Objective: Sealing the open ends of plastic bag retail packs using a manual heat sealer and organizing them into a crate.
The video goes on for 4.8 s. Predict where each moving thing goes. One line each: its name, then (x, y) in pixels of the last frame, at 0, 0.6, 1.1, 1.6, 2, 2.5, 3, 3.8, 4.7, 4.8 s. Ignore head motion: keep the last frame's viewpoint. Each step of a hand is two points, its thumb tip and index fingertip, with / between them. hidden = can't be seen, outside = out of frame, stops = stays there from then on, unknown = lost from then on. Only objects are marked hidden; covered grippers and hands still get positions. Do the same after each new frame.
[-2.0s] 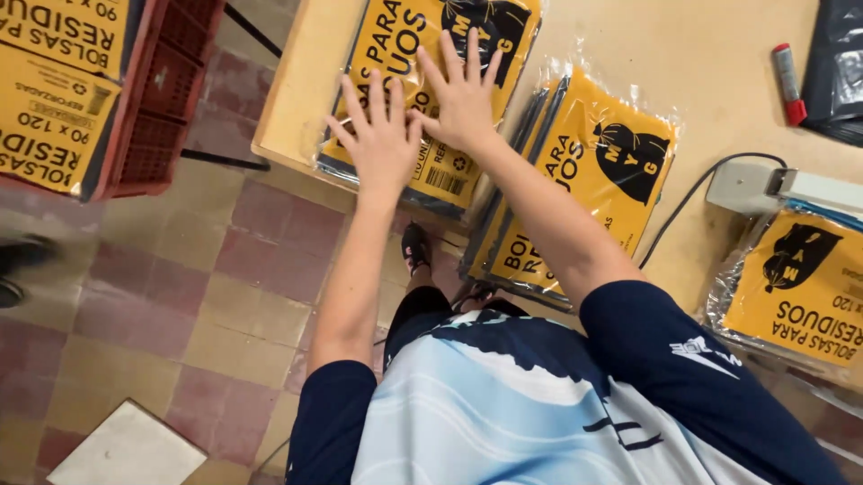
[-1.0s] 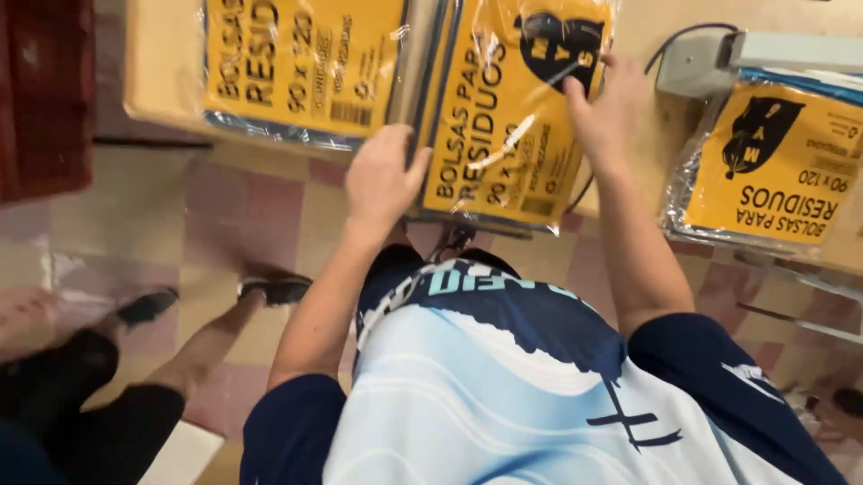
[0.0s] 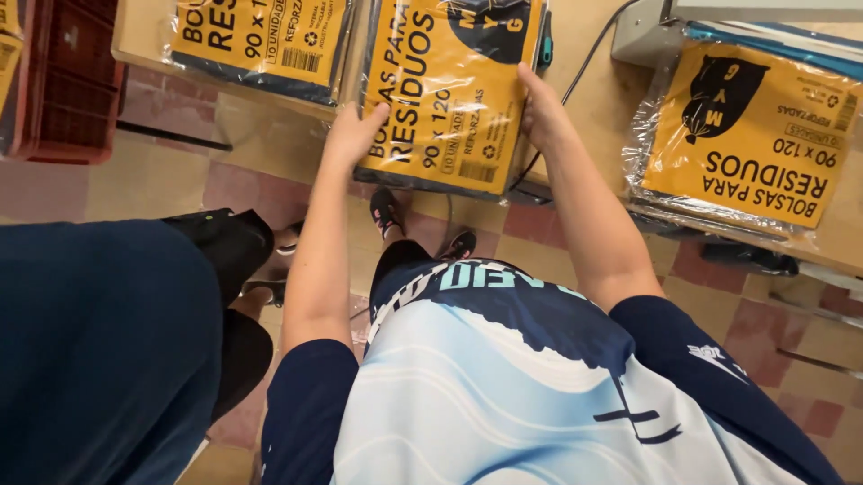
yellow trash bag pack: (452, 84) outside outside outside outside outside hidden hidden hidden hidden
yellow trash bag pack: hidden (448, 76) (448, 76) (448, 76) (447, 74) (437, 27) outside outside outside outside
left hand: (390, 103)/(367, 107) outside outside outside (380, 127)/(349, 119) (349, 51)/(352, 52) outside outside outside outside
right hand: (513, 67)/(505, 78) outside outside outside (480, 77)/(520, 61) (497, 30)/(496, 22) outside outside outside outside

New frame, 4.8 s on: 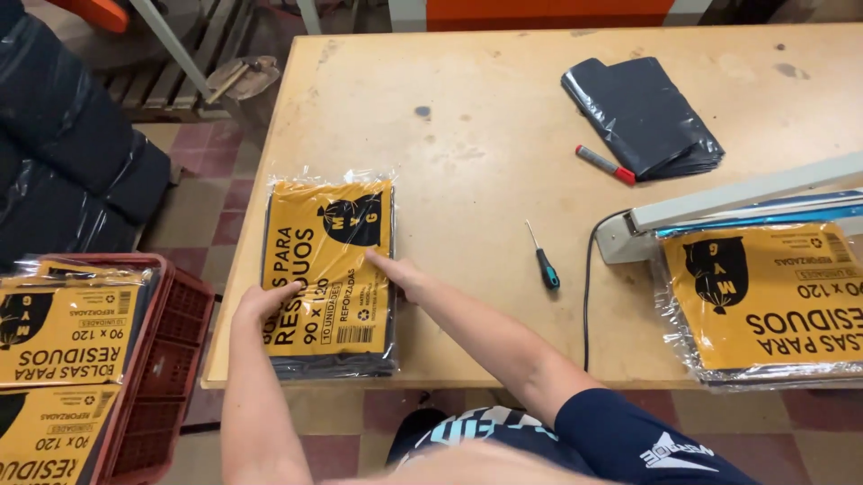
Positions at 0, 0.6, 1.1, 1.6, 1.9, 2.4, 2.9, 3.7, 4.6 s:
left hand: (316, 284)/(273, 289) (313, 287)/(271, 291) (342, 292)/(286, 289) (348, 290)/(291, 293) (345, 289)/(292, 291) (347, 294)/(293, 291) (351, 323)/(330, 305) (348, 384)/(348, 337) (352, 392)/(347, 335)
right hand: (353, 249)/(381, 272) (343, 276)/(381, 273) (312, 255)/(307, 209) (320, 268)/(313, 222) (321, 267)/(315, 221) (323, 273)/(312, 227) (389, 374)/(367, 340) (394, 378)/(351, 346) (404, 379)/(364, 341)

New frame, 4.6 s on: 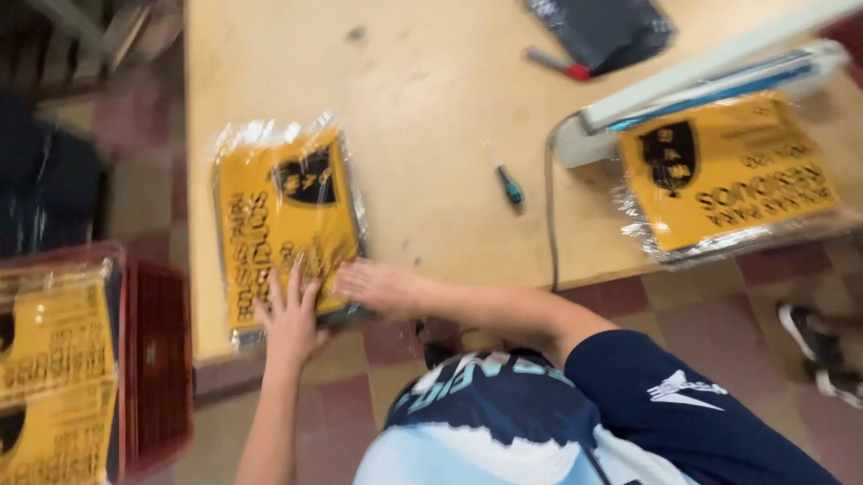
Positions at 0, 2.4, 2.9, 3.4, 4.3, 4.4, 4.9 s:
yellow trash bag pack: hidden outside outside outside (729, 203) (736, 211) (711, 207)
right hand: (384, 316)/(336, 291) outside outside outside (769, 139)/(758, 133) (769, 146)/(753, 145) (736, 95)/(732, 95)

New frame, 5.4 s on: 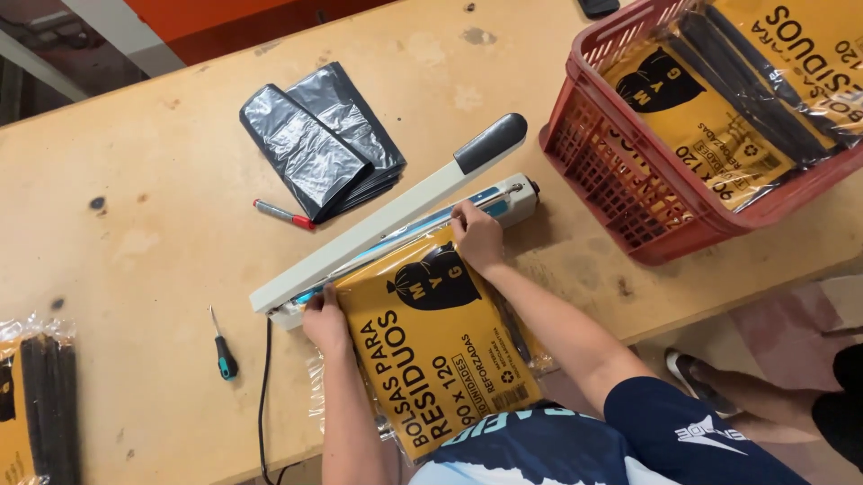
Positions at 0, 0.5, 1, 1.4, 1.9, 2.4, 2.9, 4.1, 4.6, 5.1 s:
yellow trash bag pack: (434, 342) (433, 340) (429, 339) (424, 341) (420, 333) (421, 334) (427, 344) (459, 381) (452, 362) (446, 344)
left hand: (333, 284)/(335, 292) (333, 285)/(335, 289) (329, 283)/(333, 287) (328, 290)/(337, 298) (361, 310)/(354, 325) (362, 308)/(353, 322) (368, 312)/(347, 320) (394, 405)/(385, 385) unknown
right hand: (453, 220)/(455, 217) (452, 218)/(452, 217) (381, 196)/(411, 191) (388, 205)/(418, 211) (385, 215)/(424, 216) (386, 220)/(420, 215) (387, 219)/(417, 217) (456, 333)/(490, 306) (662, 89)/(681, 86) (650, 88)/(690, 88)

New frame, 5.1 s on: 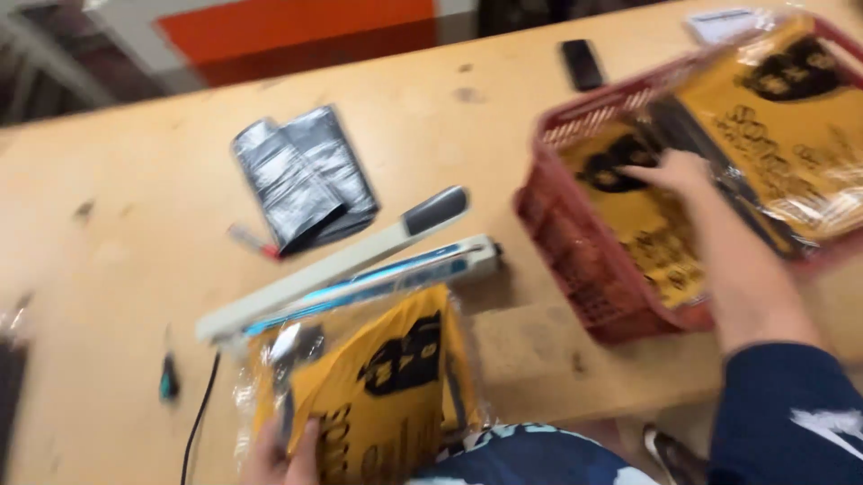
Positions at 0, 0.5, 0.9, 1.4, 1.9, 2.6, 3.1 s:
yellow trash bag pack: (371, 404) (328, 434) (333, 419) (324, 420) (89, 464) outside (88, 196)
left hand: (311, 450)/(303, 436) (267, 441)/(270, 421) (268, 455)/(265, 425) (247, 444)/(254, 411) outside outside (24, 159)/(35, 172)
right hand: (621, 168)/(663, 172) (637, 168)/(659, 154) (460, 302)/(458, 268) (380, 296)/(379, 304) (406, 343)/(399, 337) (365, 368)/(361, 375) (400, 377)/(395, 381)

